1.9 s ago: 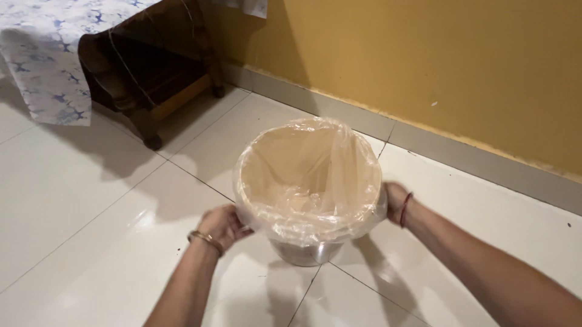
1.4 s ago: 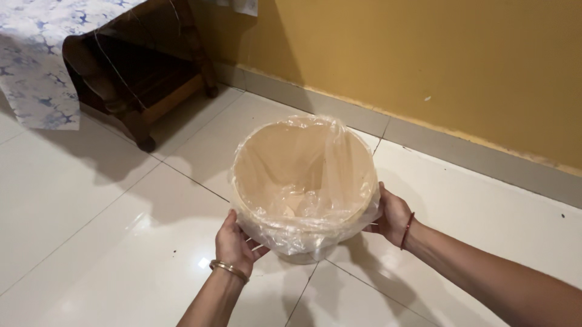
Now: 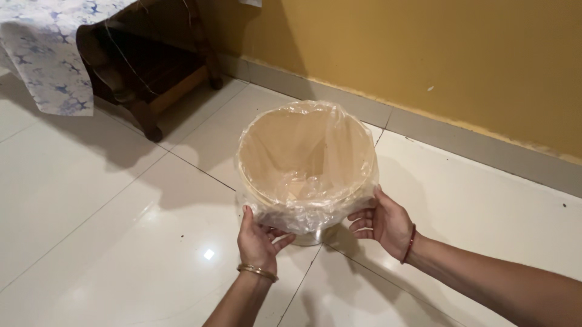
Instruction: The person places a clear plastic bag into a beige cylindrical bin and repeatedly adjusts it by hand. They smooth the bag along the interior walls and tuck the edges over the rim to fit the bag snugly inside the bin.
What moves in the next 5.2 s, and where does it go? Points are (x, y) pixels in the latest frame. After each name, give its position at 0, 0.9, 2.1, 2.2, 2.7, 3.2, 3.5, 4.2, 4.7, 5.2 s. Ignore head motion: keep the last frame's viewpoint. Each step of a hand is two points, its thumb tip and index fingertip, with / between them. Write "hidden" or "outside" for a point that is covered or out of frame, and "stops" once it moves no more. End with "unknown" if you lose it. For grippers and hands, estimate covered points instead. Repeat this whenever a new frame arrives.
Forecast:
beige cylindrical bin: (307, 171) (307, 171) (307, 171) (307, 171) (307, 171) (307, 171) (306, 174) (292, 185) (302, 186) (311, 182)
clear plastic bag: (307, 167) (308, 164) (306, 163) (306, 164) (307, 166) (309, 167) (306, 171) (289, 182) (301, 182) (308, 179)
left hand: (245, 209)/(271, 208) (307, 228)/(301, 199) (300, 211)/(302, 207) (302, 215)/(302, 212) (287, 227)/(279, 231) (265, 189)/(269, 203) (264, 185)/(245, 189) (196, 188)/(214, 192) (219, 199)/(219, 205) (232, 200)/(233, 192)
right hand: (379, 186)/(355, 206) (332, 219)/(328, 204) (332, 224)/(333, 215) (332, 225)/(333, 219) (338, 239)/(332, 234) (371, 128)/(381, 122) (367, 150)/(367, 144) (361, 151)/(348, 164) (363, 167)/(354, 169) (376, 166)/(366, 167)

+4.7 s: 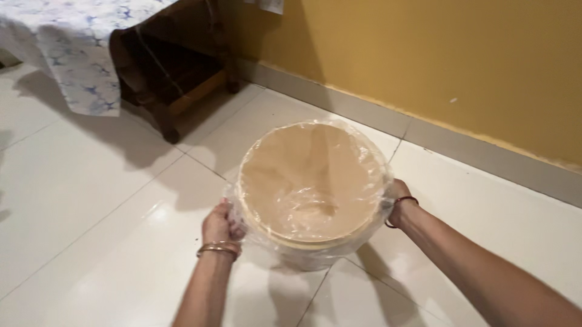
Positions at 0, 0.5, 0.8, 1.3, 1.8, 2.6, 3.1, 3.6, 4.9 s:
beige cylindrical bin: (312, 193) (321, 191) (334, 183) (344, 165) (338, 166) (338, 166) (334, 165) (310, 169) (310, 172)
clear plastic bag: (311, 190) (319, 188) (329, 179) (339, 164) (335, 165) (335, 163) (331, 161) (309, 166) (310, 168)
left hand: (228, 202)/(227, 208) (240, 204)/(242, 196) (264, 208)/(266, 208) (288, 213)/(290, 207) (273, 212)/(281, 213) (251, 217)/(267, 213) (300, 203)/(306, 202) (258, 212)/(248, 199) (246, 231)/(242, 229)
right hand: (375, 178)/(366, 179) (389, 178)/(378, 178) (405, 145)/(409, 144) (317, 196)/(333, 204) (373, 225)/(351, 221) (415, 211)/(398, 210) (383, 195)/(382, 174) (293, 223)/(287, 202) (394, 190)/(396, 187)

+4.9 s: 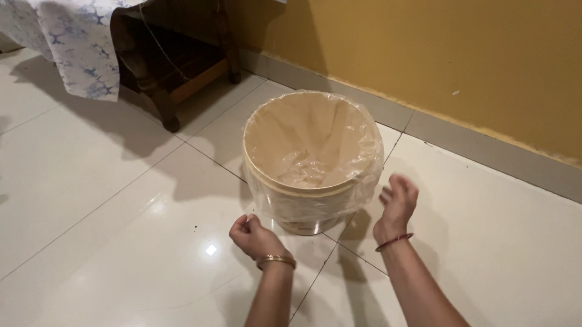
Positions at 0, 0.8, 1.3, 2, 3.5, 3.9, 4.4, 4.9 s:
clear plastic bag: (312, 156) (307, 162) (309, 165) (306, 162) (302, 156) (314, 153) (318, 163) (321, 164)
left hand: (249, 217)/(244, 216) (232, 166)/(219, 153) (256, 243)/(274, 231) (272, 229)/(275, 227) (233, 165)/(243, 152) (300, 186)/(293, 187) (244, 163)/(232, 150) (250, 168)/(245, 153)
right hand: (394, 180)/(395, 177) (325, 200)/(326, 184) (366, 208)/(350, 209) (368, 201)/(360, 202) (346, 191)/(343, 176) (307, 203)/(309, 192) (277, 146)/(278, 150) (272, 183)/(271, 186)

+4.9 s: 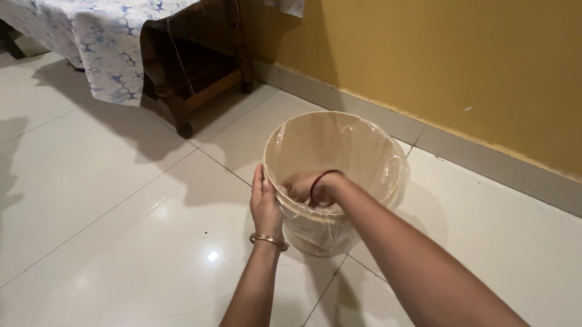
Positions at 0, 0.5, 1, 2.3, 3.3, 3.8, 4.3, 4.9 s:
beige cylindrical bin: (333, 181) (332, 181) (325, 179) (316, 173) stops
clear plastic bag: (335, 178) (334, 179) (328, 176) (320, 169) (318, 172) (323, 173) (314, 172) (320, 177)
left hand: (265, 180)/(261, 165) (267, 181)/(259, 163) (281, 191)/(276, 178) (282, 230)/(296, 229) (257, 231)/(265, 227) (301, 209)/(271, 204) (308, 198)/(266, 192) (249, 219)/(248, 221)
right hand: (286, 195)/(284, 198) (293, 187)/(289, 183) (368, 215)/(358, 206) (376, 215)/(366, 214) (395, 200)/(385, 205) (404, 155)/(416, 137) (352, 186)/(358, 173) (385, 198)/(386, 195)

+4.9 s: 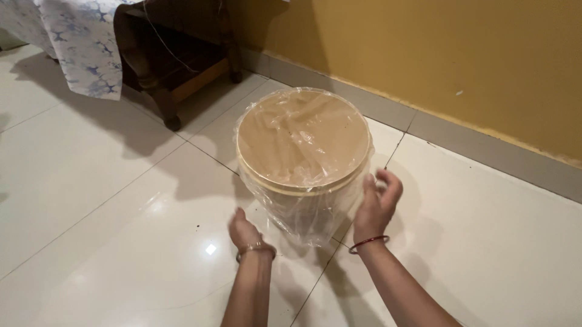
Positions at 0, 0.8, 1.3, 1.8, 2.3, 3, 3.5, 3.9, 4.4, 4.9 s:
beige cylindrical bin: (305, 158) (305, 158) (300, 156) (317, 190) (340, 224) (335, 224) (341, 224) (345, 224) (343, 222) (336, 222)
clear plastic bag: (305, 160) (303, 155) (301, 153) (316, 187) (341, 218) (335, 222) (342, 223) (346, 223) (344, 222) (337, 221)
left hand: (237, 207)/(236, 209) (237, 212)/(241, 208) (255, 149)/(234, 130) (251, 181)/(246, 152) (265, 186)/(264, 173) (265, 181)/(268, 160) (273, 178)/(270, 159) (269, 190)/(268, 167) (266, 187)/(267, 163) (259, 187)/(261, 164)
right hand: (370, 179)/(373, 175) (374, 191)/(368, 190) (352, 142)/(351, 126) (372, 191)/(379, 176) (345, 226)/(328, 193) (342, 260)/(333, 236) (347, 247)/(341, 240) (306, 238)/(303, 231) (322, 231)/(324, 225) (296, 230)/(285, 221)

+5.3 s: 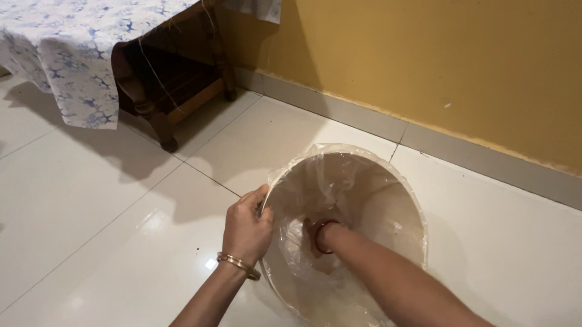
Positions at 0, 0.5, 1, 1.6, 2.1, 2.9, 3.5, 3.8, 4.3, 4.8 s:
beige cylindrical bin: (343, 241) (350, 235) (350, 232) (352, 234) (351, 234) (352, 233) (361, 231) (360, 230) (367, 229) (359, 219)
clear plastic bag: (343, 238) (351, 233) (350, 229) (351, 232) (350, 232) (352, 230) (360, 228) (359, 229) (367, 228) (358, 219)
left hand: (267, 209)/(266, 186) (275, 203)/(274, 178) (276, 201)/(275, 177) (277, 204)/(274, 179) (276, 205)/(275, 181) (278, 203)/(280, 178) (288, 196)/(288, 174) (288, 196)/(287, 173) (297, 194)/(296, 171) (286, 190)/(284, 168)
right hand: (325, 249)/(322, 239) (308, 234)/(299, 221) (337, 246)/(333, 239) (328, 230)/(328, 224) (321, 241)/(316, 224) (310, 263)/(308, 259) (359, 236)/(352, 228) (337, 231)/(332, 224) (335, 224)/(331, 214) (315, 230)/(319, 219)

